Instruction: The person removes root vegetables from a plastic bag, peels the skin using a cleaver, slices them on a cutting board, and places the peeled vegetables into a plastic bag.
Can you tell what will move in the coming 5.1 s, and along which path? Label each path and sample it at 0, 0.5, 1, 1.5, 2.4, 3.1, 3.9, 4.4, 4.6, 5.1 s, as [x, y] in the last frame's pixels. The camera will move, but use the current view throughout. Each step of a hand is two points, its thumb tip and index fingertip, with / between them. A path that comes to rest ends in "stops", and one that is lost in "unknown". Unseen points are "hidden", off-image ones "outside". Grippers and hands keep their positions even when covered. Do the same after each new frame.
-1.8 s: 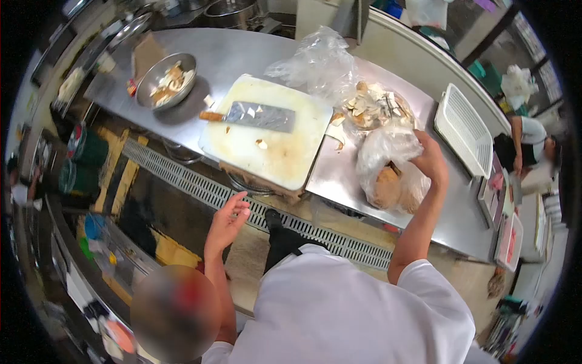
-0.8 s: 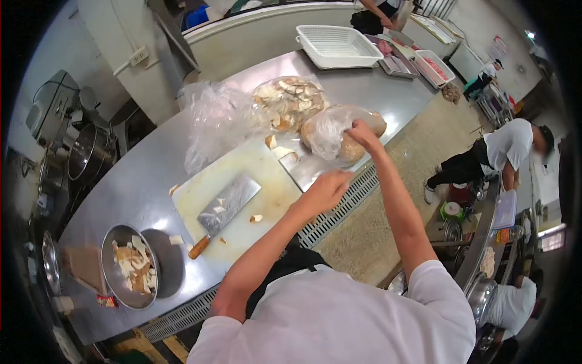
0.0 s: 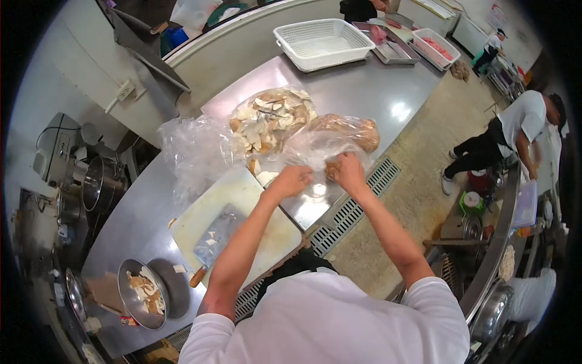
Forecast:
cleaver with wooden handle: [216, 237] [216, 237] [216, 237] [220, 236] [223, 253] [237, 237] [241, 237] [241, 243] [237, 244] [245, 232]
clear plastic bag of whole root vegetables: [329, 146] [332, 155] [338, 157] [334, 162] [328, 162] stops
oblong brown root vegetable: hidden hidden [325, 182] [321, 203] [246, 236] [249, 241] [255, 236] [257, 242] [259, 236] [263, 239]
left hand: [310, 175]/[309, 172] [200, 250]/[198, 243] [200, 271]/[189, 259] [209, 277]/[198, 267] [230, 296]/[225, 282] [229, 285]/[228, 274] [232, 279]/[240, 279] [231, 282]/[238, 273] [225, 292]/[226, 280] [235, 277]/[233, 268]
right hand: [335, 169]/[337, 162] [328, 175]/[334, 152] [344, 169]/[335, 174] [328, 217]/[324, 199] [259, 248]/[253, 225] [260, 251]/[249, 229] [265, 249]/[257, 226] [268, 252]/[254, 227] [265, 248]/[257, 225] [266, 251]/[258, 232]

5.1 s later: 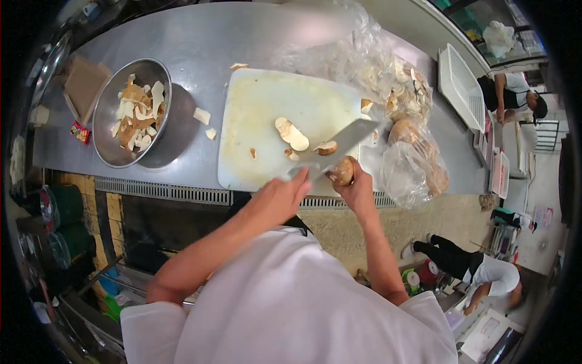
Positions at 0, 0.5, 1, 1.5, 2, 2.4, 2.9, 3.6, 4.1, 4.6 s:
cleaver with wooden handle: [335, 150] [321, 170] [347, 147] [339, 131] [336, 182] [356, 169] [349, 140] [324, 139] [266, 117] [269, 112]
oblong brown root vegetable: [341, 170] [344, 169] [341, 168] [342, 163] [338, 158] [346, 152] [341, 158] [342, 165] [391, 228] [435, 278]
left hand: [308, 187]/[302, 173] [279, 218]/[278, 199] [317, 184]/[313, 172] [311, 156]/[310, 169] [294, 224]/[292, 206] [324, 205]/[320, 185] [328, 172]/[322, 162] [290, 171]/[281, 192] [239, 160]/[245, 179] [236, 158]/[239, 184]
right hand: [333, 183]/[343, 161] [336, 182]/[350, 160] [338, 181]/[350, 157] [340, 183]/[355, 156] [340, 183]/[350, 158] [349, 173]/[362, 153] [334, 175]/[358, 153] [336, 181]/[357, 154] [399, 257]/[418, 189] [477, 258]/[410, 255]

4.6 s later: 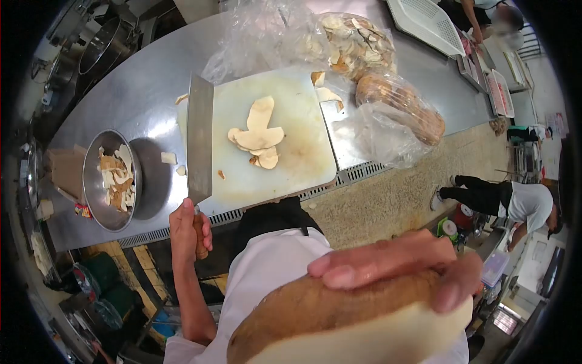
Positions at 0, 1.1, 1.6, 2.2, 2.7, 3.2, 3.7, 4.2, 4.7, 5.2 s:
cleaver with wooden handle: [199, 141] [286, 174] [291, 182] [269, 137] [286, 104] [272, 134] [209, 157] [223, 160] [90, 210] [93, 241]
oblong brown root vegetable: [350, 323] [306, 157] [298, 151] [314, 155] [303, 143] [307, 148] [294, 154] [252, 156] [104, 187] [102, 193]
bunch of root vegetable slices: [257, 143] [257, 143] [257, 143] [257, 143] [257, 143] [257, 143] [257, 143] [223, 141] [85, 188] [95, 199]
left hand: [185, 196]/[201, 216] [251, 230]/[254, 214] [260, 236]/[257, 221] [244, 182]/[244, 205] [236, 219]/[251, 190] [242, 180]/[246, 203] [214, 197]/[215, 202] [224, 199]/[221, 206] [108, 233]/[112, 239] [123, 268]/[128, 272]
right hand: [443, 283]/[323, 284] [326, 141]/[319, 140] [325, 145]/[317, 141] [340, 142]/[330, 143] [325, 141]/[329, 132] [314, 148]/[334, 131] [290, 163]/[287, 108] [253, 165]/[233, 122] [109, 187]/[100, 162] [263, 116]/[262, 94]

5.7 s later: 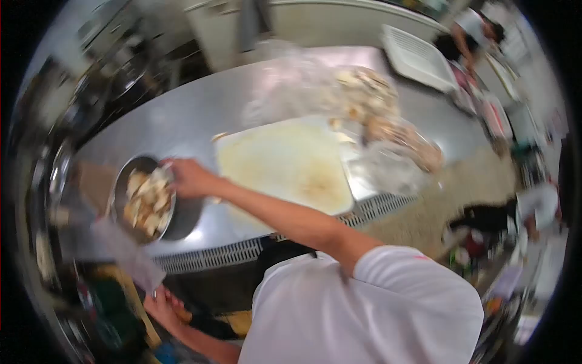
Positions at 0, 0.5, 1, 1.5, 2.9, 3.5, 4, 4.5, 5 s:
cleaver with wooden handle: [129, 255] [221, 203] [267, 164] [276, 155] [276, 155] [276, 155] [276, 155] [274, 159] [287, 179]
clear plastic bag of whole root vegetables: [398, 155] [398, 155] [404, 152] [402, 144] [395, 141] [392, 143] [401, 156] stops
round brown root vegetable: hidden hidden hidden hidden [419, 141] [421, 157] [422, 164] [345, 181] [314, 185]
left hand: [159, 285]/[164, 292] [228, 249]/[227, 255] [260, 204]/[256, 187] [404, 199]/[409, 192] [392, 113]/[394, 109] [388, 134]/[400, 126] [370, 174]/[375, 146] [263, 211]/[250, 199] [276, 224]/[272, 215]
right hand: [171, 188]/[162, 162] [403, 191]/[404, 194] [430, 159]/[433, 155] [405, 154]/[410, 145] [416, 147]/[424, 138] [436, 168]/[423, 155] [434, 170]/[430, 162] [345, 188]/[352, 164] [310, 201]/[324, 164]

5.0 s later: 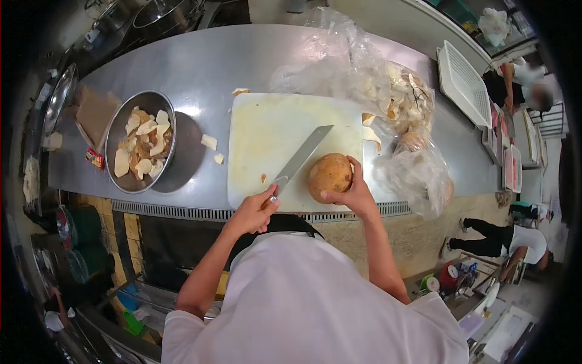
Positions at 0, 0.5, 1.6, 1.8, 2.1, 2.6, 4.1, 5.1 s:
cleaver with wooden handle: [301, 158] [306, 202] [311, 201] [341, 161] [324, 166] [318, 198] [330, 183] [324, 178]
round brown root vegetable: [330, 177] [329, 175] [333, 174] [335, 175] [333, 179] [337, 180] [337, 187] [344, 185]
left hand: [278, 206]/[275, 194] [265, 241]/[265, 225] [275, 239]/[269, 227] [312, 198]/[306, 189] [301, 196]/[293, 202] [281, 233]/[276, 225] [297, 213]/[293, 213] [291, 217]/[286, 214]
right hand: [322, 194]/[347, 157] [320, 199]/[345, 159] [328, 199]/[340, 160] [328, 197]/[341, 163] [331, 198]/[338, 161] [331, 199]/[351, 167] [330, 205]/[350, 176] [340, 201]/[357, 172]

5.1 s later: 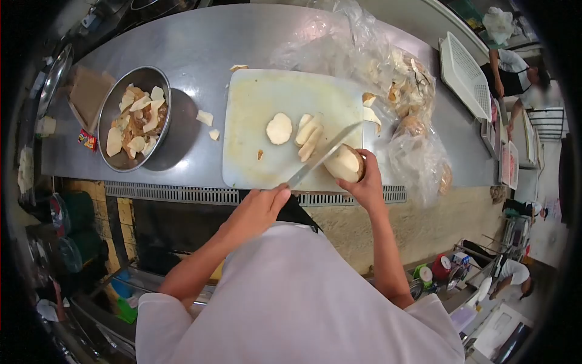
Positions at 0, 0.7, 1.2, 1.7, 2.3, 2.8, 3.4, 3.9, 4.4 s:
cleaver with wooden handle: [324, 155] [329, 152] [320, 174] [323, 147] [331, 150] [341, 152] [335, 165] [342, 154] [334, 131]
left hand: [290, 191]/[284, 190] [300, 183]/[294, 188] [283, 212]/[277, 211] [302, 174]/[295, 192] [296, 186]/[288, 192] [309, 180]/[302, 188] [294, 197]/[292, 200] [307, 184]/[297, 192] [311, 149]/[306, 173]
right hand: [339, 179]/[357, 150] [338, 182]/[354, 149] [335, 178]/[352, 149] [335, 178]/[355, 150] [366, 154]/[361, 146] [367, 153]/[364, 145] [370, 148]/[361, 143] [371, 153]/[365, 146] [358, 169]/[365, 158]

